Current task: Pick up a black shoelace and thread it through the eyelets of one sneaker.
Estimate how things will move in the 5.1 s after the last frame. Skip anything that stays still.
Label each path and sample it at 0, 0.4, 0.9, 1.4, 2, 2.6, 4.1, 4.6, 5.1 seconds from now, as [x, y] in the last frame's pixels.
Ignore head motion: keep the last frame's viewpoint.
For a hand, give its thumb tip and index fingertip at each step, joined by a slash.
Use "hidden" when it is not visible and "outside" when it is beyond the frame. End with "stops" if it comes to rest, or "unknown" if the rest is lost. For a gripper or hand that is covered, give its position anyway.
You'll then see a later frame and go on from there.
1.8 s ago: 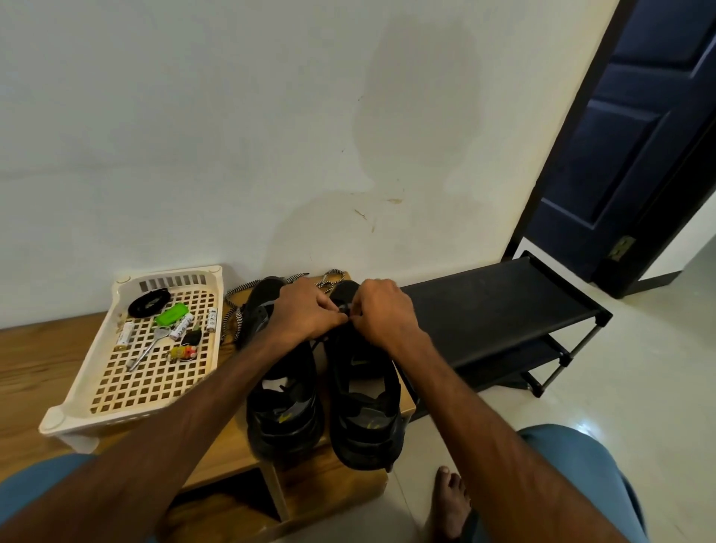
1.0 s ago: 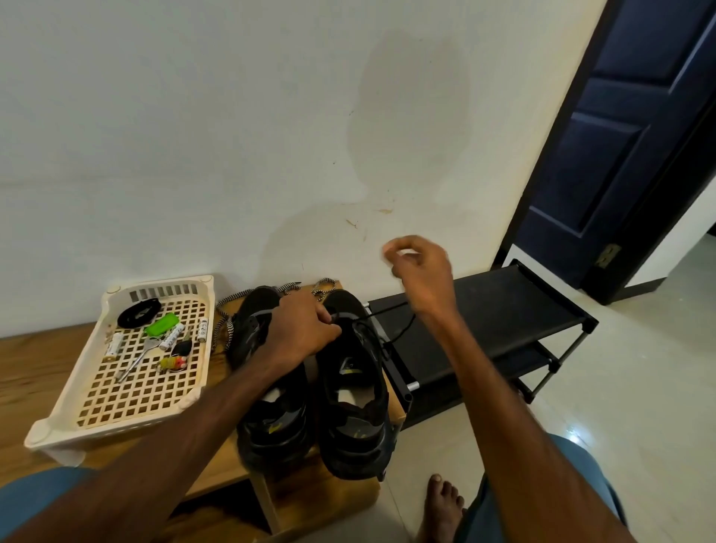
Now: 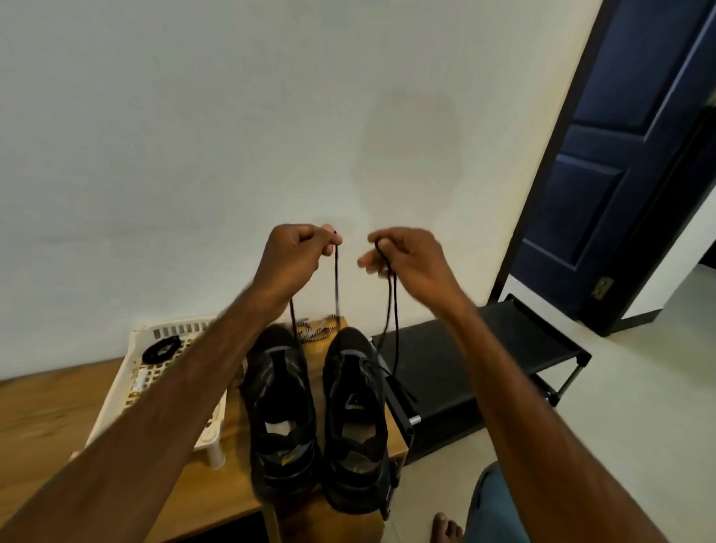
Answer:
black shoelace: [386, 293] [375, 216] [430, 209] [353, 349] [341, 357] [318, 305] [379, 139] [329, 363] [372, 372]
black sneaker: [356, 420] [356, 420] [356, 420] [356, 425] [355, 426] [353, 425] [349, 411] [349, 411] [347, 400]
left hand: [329, 225]/[340, 244] [345, 85]/[347, 129] [372, 43]/[375, 80] [341, 349]/[342, 353] [333, 354]/[329, 352] [299, 272]/[301, 274] outside [342, 267]/[352, 276] [357, 357]/[349, 351]
right hand: [388, 241]/[371, 245] [420, 2]/[402, 44] outside [365, 334]/[354, 345] [331, 361]/[346, 352] [334, 363]/[348, 352] outside [371, 334]/[373, 340] [375, 373]/[375, 371]

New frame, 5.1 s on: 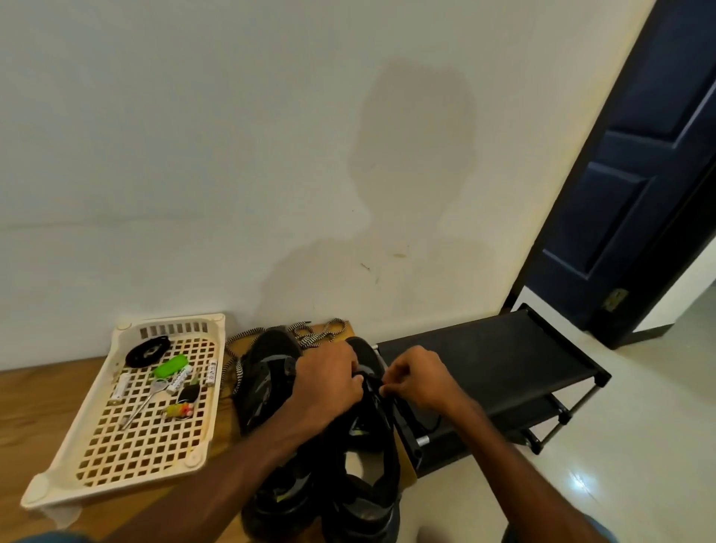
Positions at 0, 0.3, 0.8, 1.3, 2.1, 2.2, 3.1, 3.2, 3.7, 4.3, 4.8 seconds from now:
black shoelace: [380, 389] [385, 381] [397, 374] [437, 198] [388, 184] [371, 272] [365, 388] [368, 392] [391, 378] [392, 380] [379, 382]
black sneaker: [362, 448] [371, 457] [374, 475] [374, 475] [374, 475] [374, 475] [358, 450] stops
left hand: [365, 371]/[356, 363] [362, 371]/[357, 373] [360, 337]/[359, 349] outside outside outside [342, 368]/[342, 369] [332, 367]/[335, 368] [325, 360]/[320, 343] [349, 374]/[348, 377] [362, 380]/[350, 372]
right hand: [384, 390]/[384, 387] [392, 374]/[390, 384] [409, 328]/[419, 359] outside outside [475, 7]/[447, 2] [374, 377]/[369, 381] [380, 379]/[374, 384] [429, 304]/[420, 298] [387, 352]/[378, 353] [374, 375]/[371, 372]

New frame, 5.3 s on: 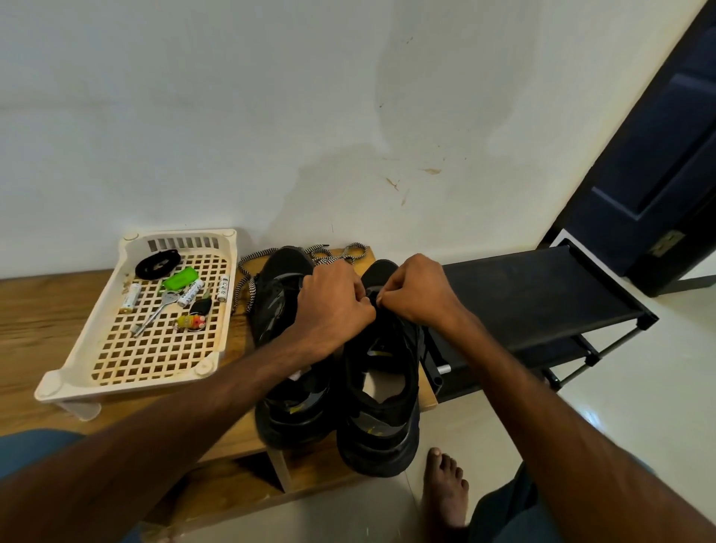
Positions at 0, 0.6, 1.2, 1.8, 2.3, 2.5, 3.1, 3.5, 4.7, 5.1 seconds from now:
black shoelace: [380, 302] [374, 299] [327, 249] [363, 268] [384, 286] [349, 301] [351, 262] [343, 332] [364, 272] [356, 207]
left hand: [366, 300]/[366, 300] [365, 290]/[366, 303] [281, 199]/[280, 190] [353, 225]/[364, 239] [368, 298]/[359, 295] [366, 259]/[363, 256] [360, 226]/[369, 239] [365, 263]/[361, 302] [365, 223]/[380, 224] [321, 194]/[319, 180]
right hand: [388, 297]/[385, 300] [380, 300]/[381, 302] [386, 302]/[384, 301] [401, 294]/[397, 300] [388, 262]/[386, 255] [395, 293]/[385, 275] [391, 306]/[380, 282] [401, 311]/[383, 317] [398, 270]/[383, 260] [409, 212]/[389, 229]

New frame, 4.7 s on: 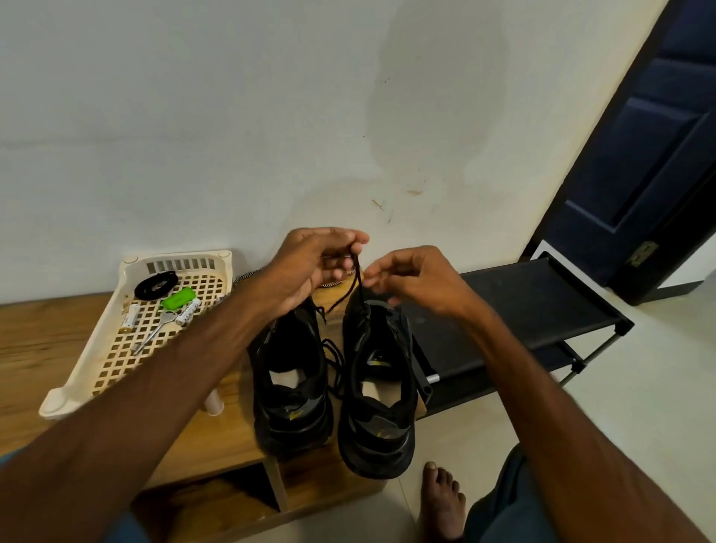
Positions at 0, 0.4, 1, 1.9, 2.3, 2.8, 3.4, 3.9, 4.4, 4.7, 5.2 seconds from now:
black shoelace: [351, 286] [343, 226] [368, 279] [376, 294] [372, 302] [381, 314] [390, 318] [391, 319] [391, 319] [394, 313] [405, 291]
left hand: [351, 240]/[365, 241] [310, 216]/[308, 203] [364, 266]/[370, 270] [379, 294]/[392, 283] [374, 288]/[372, 287] [375, 312]/[375, 314] [378, 318]/[376, 317] [385, 317]/[373, 305] [383, 321]/[382, 313] [380, 322]/[385, 314] [377, 325]/[378, 316]
right hand: [383, 283]/[369, 274] [390, 229]/[372, 246] [376, 268]/[365, 280] [381, 285]/[391, 295] [386, 307]/[395, 311] [390, 313]/[399, 313] [402, 317]/[401, 319] [401, 317]/[398, 319] [398, 316]/[397, 320] [401, 312]/[399, 319] [431, 265]/[420, 277]

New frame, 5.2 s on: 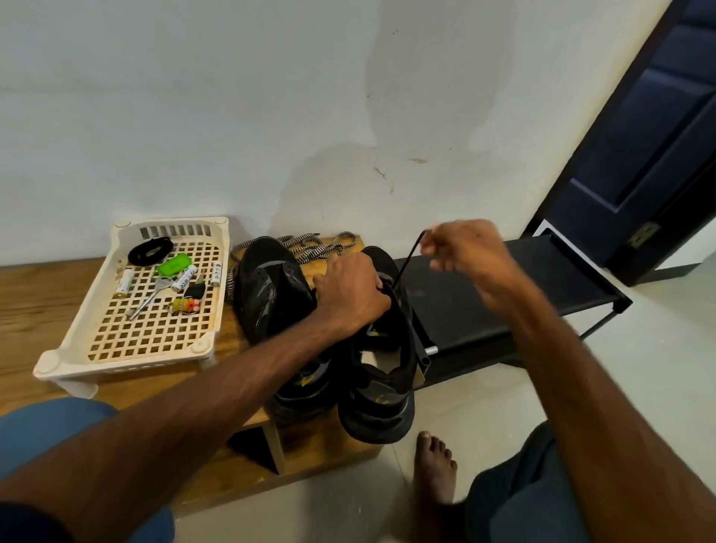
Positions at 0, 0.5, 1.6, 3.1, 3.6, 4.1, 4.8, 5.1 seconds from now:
black shoelace: [407, 261] [358, 231] [418, 235] [407, 295] [383, 289] [401, 287] [380, 297] [360, 287]
left hand: [378, 295]/[379, 287] [348, 177]/[340, 186] [383, 287]/[380, 252] [350, 292]/[347, 288] [356, 292]/[348, 284] [358, 290]/[347, 285] [347, 286]/[347, 284] [344, 283]/[346, 284]
right hand: [436, 234]/[424, 246] [401, 292]/[402, 295] [460, 182]/[442, 188] [403, 272]/[399, 283] [383, 268]/[373, 267] [396, 258]/[389, 263] [367, 276]/[360, 270] [366, 280]/[366, 277]

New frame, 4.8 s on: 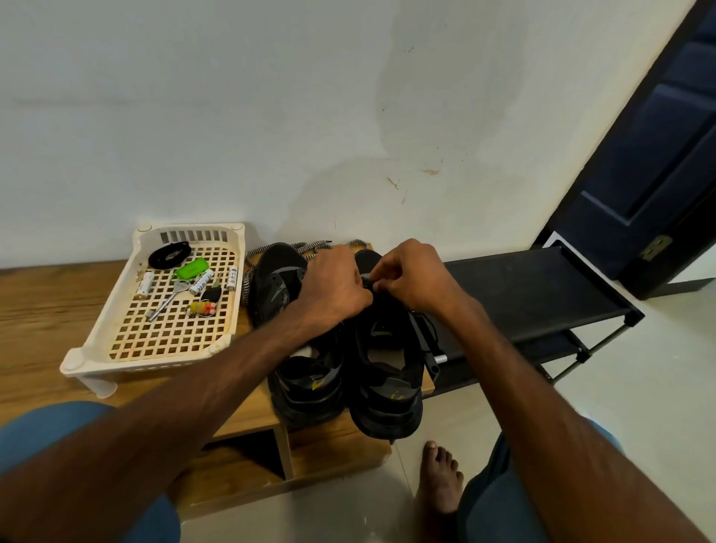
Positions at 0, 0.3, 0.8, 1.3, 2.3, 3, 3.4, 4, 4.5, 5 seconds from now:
black shoelace: [392, 305] [372, 294] [368, 291] [338, 263] [370, 275] [345, 300] [345, 327] [370, 293] [382, 284] [375, 245]
left hand: [360, 293]/[360, 290] [356, 290]/[358, 291] [359, 287]/[362, 289] [301, 199]/[304, 194] [366, 276]/[357, 278] [367, 241]/[342, 291] [346, 295]/[367, 278] [367, 281]/[369, 272] [373, 291]/[363, 266] [391, 195]/[409, 181]
right hand: [379, 283]/[372, 277] [378, 287]/[378, 285] [372, 290]/[374, 291] [385, 271]/[385, 271] [385, 302]/[378, 273] [387, 299]/[381, 277] [387, 300]/[380, 279] [387, 300]/[380, 276] [391, 299]/[382, 278] [401, 211]/[374, 210]

